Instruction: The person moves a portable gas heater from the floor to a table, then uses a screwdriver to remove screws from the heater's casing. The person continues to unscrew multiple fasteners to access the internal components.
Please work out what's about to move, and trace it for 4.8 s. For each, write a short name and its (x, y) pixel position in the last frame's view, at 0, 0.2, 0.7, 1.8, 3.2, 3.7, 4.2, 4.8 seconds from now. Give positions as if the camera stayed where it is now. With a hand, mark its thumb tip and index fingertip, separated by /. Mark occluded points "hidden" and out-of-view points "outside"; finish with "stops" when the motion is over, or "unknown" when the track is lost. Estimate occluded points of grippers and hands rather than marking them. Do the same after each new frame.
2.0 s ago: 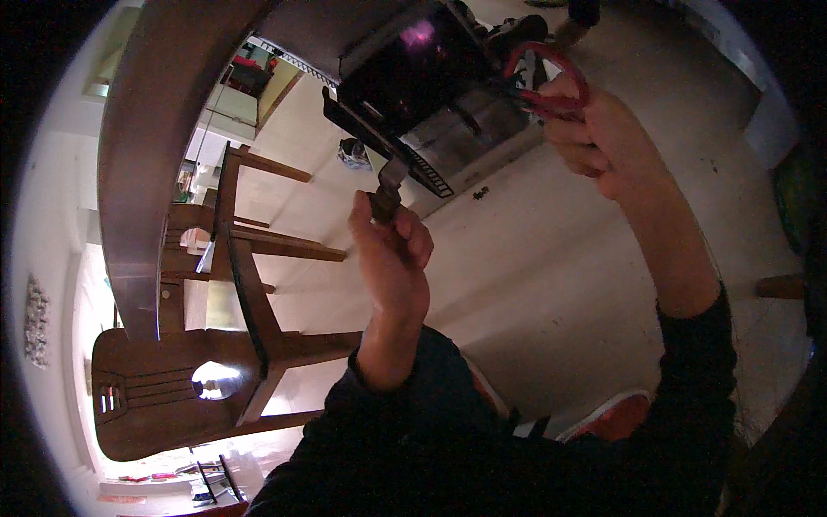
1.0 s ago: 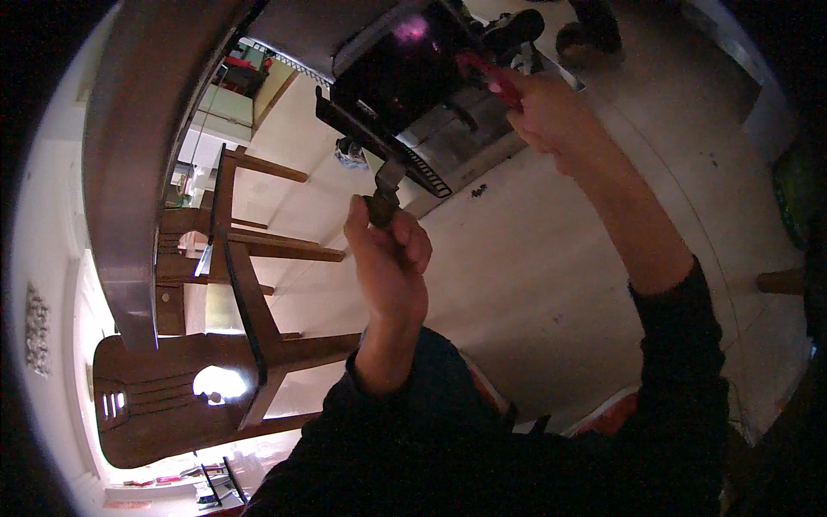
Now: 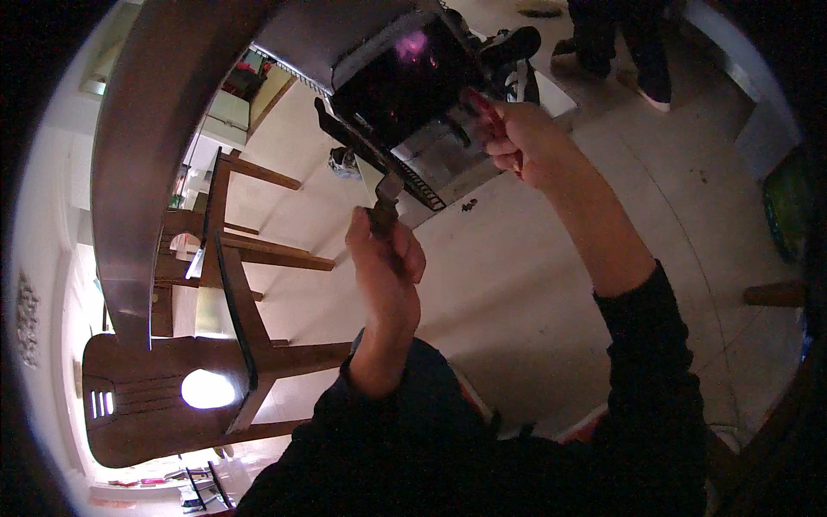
red-handled metal tongs: (479, 112) (508, 110) (516, 120) (478, 173) (510, 159) (530, 129) (518, 132) (544, 114)
left hand: (350, 211)/(391, 238) (348, 215)/(389, 238) (364, 207)/(403, 226) (360, 213)/(402, 228) (356, 208)/(395, 228) (354, 209)/(393, 229) (366, 206)/(402, 233) (354, 210)/(391, 234)
right hand: (483, 98)/(482, 114) (520, 102)/(520, 125) (521, 106)/(515, 125) (486, 204)/(488, 192) (539, 165)/(540, 184) (546, 117)/(550, 143) (541, 137)/(534, 156) (571, 98)/(549, 119)

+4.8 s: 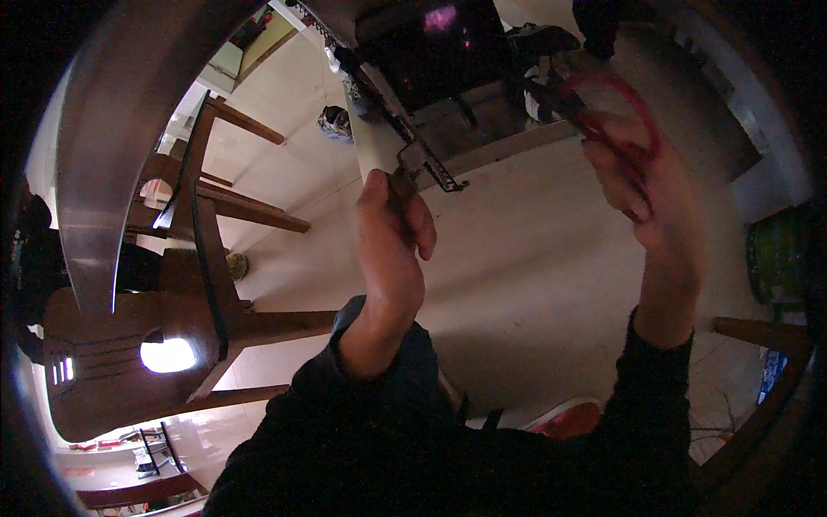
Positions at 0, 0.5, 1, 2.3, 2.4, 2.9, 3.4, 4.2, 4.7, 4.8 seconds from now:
red-handled metal tongs: (584, 121) (541, 116) (534, 107) (529, 144) (547, 145) (555, 152) (579, 145) (520, 156) (541, 137) (537, 133)
right hand: (616, 116)/(586, 128) (553, 126)/(542, 142) (537, 105)/(530, 115) (551, 137)/(532, 142) (575, 147)/(546, 146) (584, 155)/(573, 159) (626, 150)/(591, 155) (539, 170)/(533, 156) (547, 164)/(543, 137) (538, 163)/(540, 135)

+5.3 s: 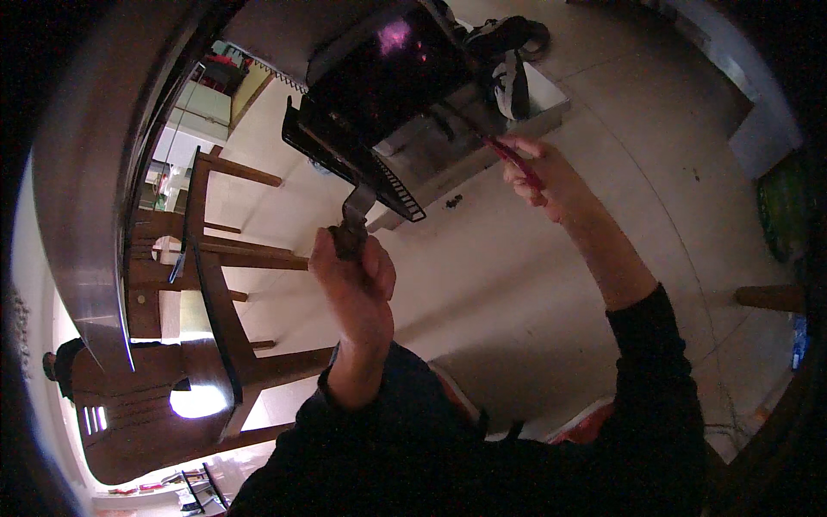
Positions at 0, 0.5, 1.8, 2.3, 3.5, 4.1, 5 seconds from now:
red-handled metal tongs: (496, 147) (481, 160) (579, 157) (517, 144) (506, 108) (517, 132) (537, 121)
left hand: (314, 230)/(363, 254) (312, 231)/(360, 263) (331, 216)/(376, 236) (316, 229)/(367, 254) (308, 231)/(359, 264) (315, 231)/(364, 260) (334, 219)/(381, 242)
right hand: (510, 153)/(498, 153) (491, 169)/(486, 152) (609, 186)/(602, 153) (532, 160)/(535, 138) (499, 105)/(508, 119) (551, 130)/(544, 157) (584, 123)/(557, 126)

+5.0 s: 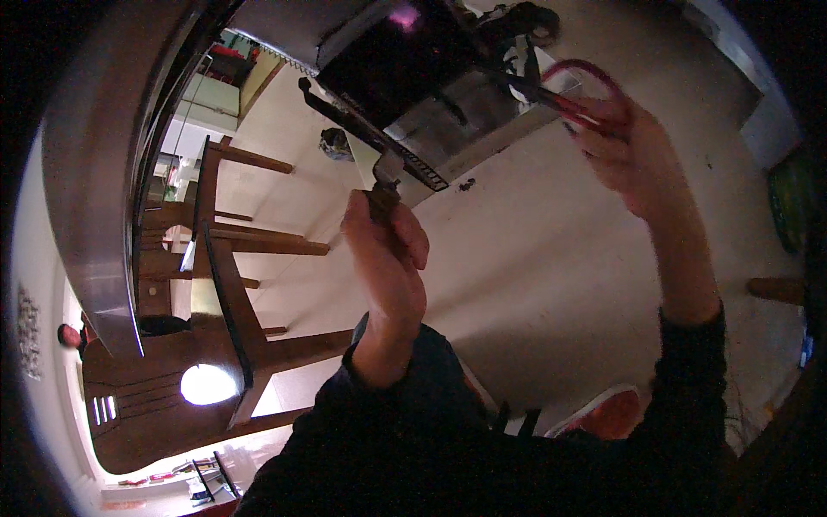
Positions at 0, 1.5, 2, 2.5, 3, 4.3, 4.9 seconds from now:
red-handled metal tongs: (552, 100) (481, 123) (564, 123) (525, 121) (542, 163) (541, 126) (498, 126)
left hand: (347, 195)/(395, 219) (343, 196)/(391, 228) (346, 196)/(391, 217) (343, 192)/(389, 215) (335, 195)/(380, 216) (336, 199)/(383, 226) (333, 198)/(377, 221)
right hand: (599, 102)/(571, 104) (486, 121)/(480, 130) (594, 143)/(573, 144) (544, 135)/(523, 131) (573, 181)/(549, 154) (561, 146)/(543, 118) (514, 146)/(509, 119)

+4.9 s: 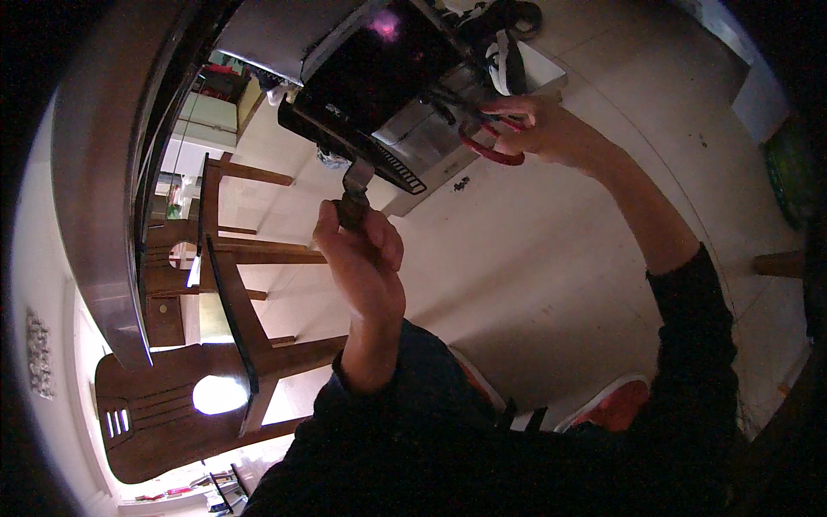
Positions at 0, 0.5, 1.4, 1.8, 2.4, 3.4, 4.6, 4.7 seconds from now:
red-handled metal tongs: (478, 123) (505, 141) (481, 144) (478, 158) (472, 135) (454, 117) (459, 95) (458, 94)
right hand: (494, 142)/(489, 115) (532, 169)/(515, 136) (497, 165)/(476, 160) (507, 168)/(485, 174) (494, 152)/(485, 176) (473, 127)/(460, 152) (472, 123)/(454, 130) (474, 123)/(455, 129)

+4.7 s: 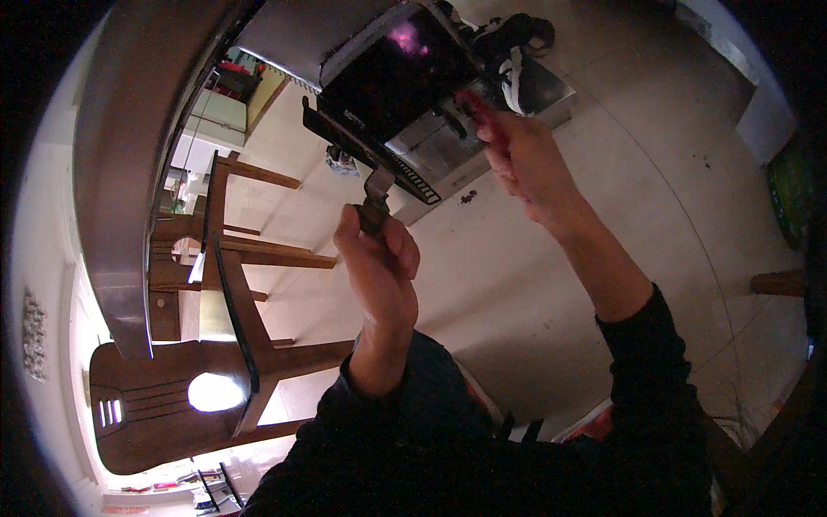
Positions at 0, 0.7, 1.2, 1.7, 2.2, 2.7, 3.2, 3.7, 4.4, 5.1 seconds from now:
red-handled metal tongs: (474, 109) (479, 116) (490, 94) (510, 99) (483, 102) (495, 110) (508, 140) (515, 265) (468, 177) (454, 168)
left hand: (336, 211)/(384, 240) (338, 207)/(381, 233) (339, 211)/(383, 238) (335, 210)/(379, 240) (335, 214)/(379, 238) (335, 213)/(379, 239) (337, 213)/(380, 239) (350, 199)/(394, 227) (332, 218)/(376, 244) (332, 217)/(373, 241)
right hand: (488, 137)/(469, 142) (486, 125)/(497, 145) (501, 96)/(502, 118) (521, 99)/(512, 122) (487, 109)/(497, 125) (497, 119)/(502, 134) (530, 172)/(517, 173) (538, 343)/(515, 278) (475, 199)/(463, 188) (462, 180)/(450, 167)

